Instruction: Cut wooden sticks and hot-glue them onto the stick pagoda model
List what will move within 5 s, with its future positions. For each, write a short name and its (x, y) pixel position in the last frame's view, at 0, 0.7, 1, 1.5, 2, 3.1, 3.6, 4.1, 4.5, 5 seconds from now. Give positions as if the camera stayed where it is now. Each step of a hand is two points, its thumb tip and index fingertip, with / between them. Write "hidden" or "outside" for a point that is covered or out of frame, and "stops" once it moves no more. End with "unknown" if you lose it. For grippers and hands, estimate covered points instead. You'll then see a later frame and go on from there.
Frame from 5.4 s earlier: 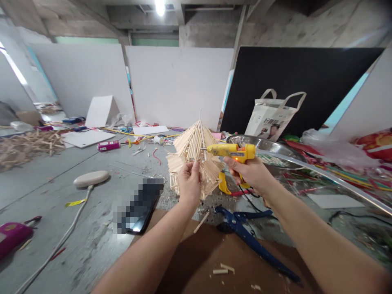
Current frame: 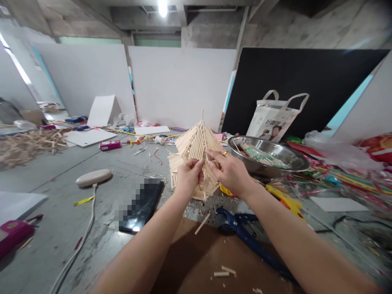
short wooden stick: (203, 224) (203, 224) (203, 224) (203, 224) (203, 224) (226, 211) (233, 210) (236, 199) stops
left hand: (204, 160)/(202, 169) (203, 160)/(202, 169) (203, 160)/(202, 169) (204, 160)/(202, 169) (230, 190)/(220, 204) (217, 219)/(220, 218) (229, 220)/(225, 226) (230, 201)/(222, 214) (214, 181)/(210, 195) (229, 203)/(229, 205)
right hand: (211, 162)/(205, 151) (211, 163)/(205, 151) (210, 162)/(204, 151) (214, 163)/(207, 149) (233, 210)/(234, 213) (234, 211)/(229, 205) (239, 204)/(237, 202) (246, 197)/(243, 193) (250, 193)/(249, 197) (244, 196)/(244, 196)

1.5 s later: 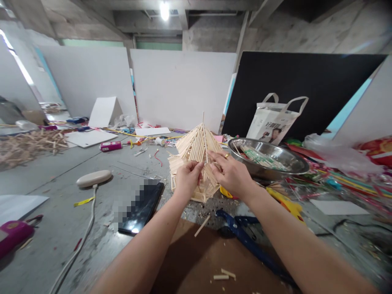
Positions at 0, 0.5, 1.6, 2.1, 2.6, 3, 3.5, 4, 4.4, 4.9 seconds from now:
short wooden stick: (202, 226) (202, 226) (226, 213) (233, 212) (236, 201) (236, 200) (235, 201) (233, 206) (234, 206) (210, 172)
left hand: (204, 162)/(202, 171) (230, 192)/(220, 206) (217, 221)/(220, 220) (229, 223)/(225, 229) (230, 203)/(222, 216) (214, 183)/(210, 197) (228, 205)/(229, 207) (228, 200)/(222, 213) (232, 208)/(228, 218) (209, 180)/(211, 180)
right hand: (214, 164)/(208, 151) (233, 212)/(234, 216) (234, 213)/(228, 207) (239, 206)/(237, 204) (246, 199)/(243, 195) (249, 196)/(249, 199) (244, 198)/(243, 198) (238, 207)/(237, 206) (241, 203)/(241, 202) (241, 202)/(239, 197)

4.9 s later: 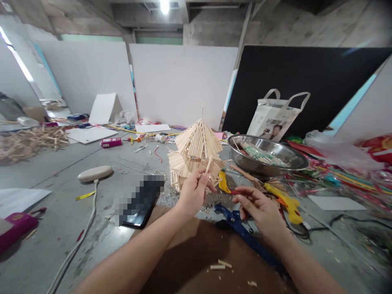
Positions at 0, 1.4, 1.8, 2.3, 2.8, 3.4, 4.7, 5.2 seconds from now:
short wooden stick: (208, 167) (203, 154) stops
left hand: (208, 174)/(210, 174) (202, 161)/(206, 163) stops
right hand: (238, 195)/(237, 191) (230, 201)/(228, 201) (229, 201)/(227, 201) (229, 201)/(227, 202) (229, 202)/(227, 203) (231, 201)/(228, 202) (245, 221)/(250, 222) (252, 242)/(250, 227)

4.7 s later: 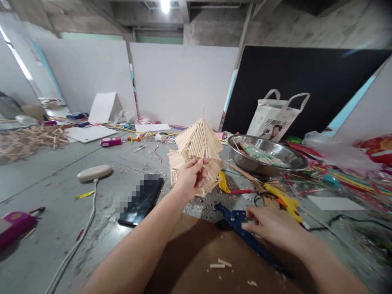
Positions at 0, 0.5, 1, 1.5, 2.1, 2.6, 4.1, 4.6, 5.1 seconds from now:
blue pipe cutter: (241, 226) (241, 225) (244, 212) (259, 181) (268, 184) (278, 184) (269, 190) (250, 196) (243, 197)
short wooden stick: (203, 154) (203, 154) (203, 154) (203, 154) (203, 154) (203, 154) (203, 154) (224, 168) (235, 182)
left hand: (204, 160)/(207, 163) (204, 160)/(206, 163) (204, 160)/(207, 163) (204, 160)/(207, 163) (204, 160)/(207, 163) (203, 160)/(207, 163) (203, 159)/(206, 163) (221, 173)/(222, 181) (228, 186)/(230, 192)
right hand: (245, 221)/(250, 222) (252, 242)/(249, 227) (256, 219)/(250, 215) (258, 193)/(253, 196) (268, 195)/(245, 178) (283, 197)/(259, 172) (267, 203)/(246, 184) (245, 205)/(241, 183) (244, 208)/(239, 188)

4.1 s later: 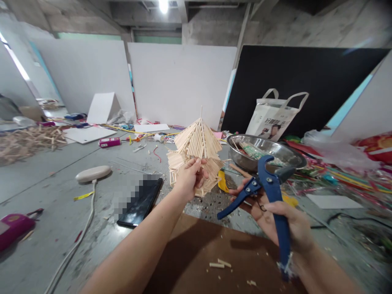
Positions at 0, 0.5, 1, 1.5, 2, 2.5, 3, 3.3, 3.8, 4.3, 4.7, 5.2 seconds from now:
blue pipe cutter: (267, 189) (248, 195) (242, 196) (241, 197) (241, 197) (241, 197) (240, 198) stops
short wooden stick: (202, 154) (223, 168) (233, 181) (233, 181) (233, 182) stops
left hand: (202, 159)/(204, 163) (219, 173)/(221, 180) (227, 186)/(229, 192) (229, 188)/(227, 194) (227, 187)/(228, 194) (228, 187)/(229, 195) (227, 189)/(226, 193) (225, 190)/(226, 192) (230, 188)/(228, 198) (229, 188)/(227, 198) (229, 189)/(226, 199) (224, 190)/(224, 194)
right hand: (265, 202)/(245, 184) (244, 204)/(240, 182) (243, 207)/(238, 187) (244, 207)/(237, 192) (244, 209)/(236, 192) (243, 209)/(236, 192) (243, 210)/(238, 202) (240, 210)/(235, 200) (240, 210)/(234, 194) (241, 211)/(234, 194) (241, 211)/(237, 204) (240, 212)/(235, 202)

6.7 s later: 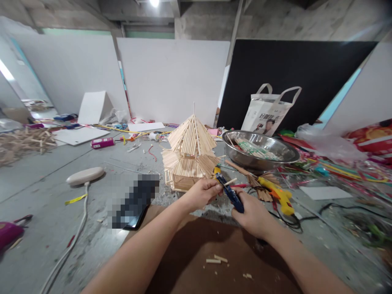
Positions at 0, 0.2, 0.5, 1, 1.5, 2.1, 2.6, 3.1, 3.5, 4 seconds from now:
blue pipe cutter: (233, 196) (233, 197) (233, 198) (235, 197) (235, 200) (240, 217) stops
short wooden stick: (227, 184) (227, 184) (227, 184) (228, 184) (226, 183) (230, 198) (230, 201) (230, 201) (230, 197) (230, 197)
left hand: (225, 185)/(219, 195) (225, 186)/(219, 195) (225, 186)/(219, 196) (225, 186)/(220, 196) (224, 184)/(220, 195) (231, 200)/(234, 204) (230, 203)/(230, 209) (230, 201)/(227, 207) (233, 200)/(229, 210) (233, 199)/(228, 208)
right hand: (235, 207)/(228, 194) (235, 208)/(228, 195) (235, 208)/(229, 198) (238, 210)/(226, 192) (241, 211)/(229, 196) (233, 193)/(235, 205) (233, 195)/(234, 208) (231, 192)/(234, 205) (230, 193)/(235, 207) (231, 193)/(236, 208)

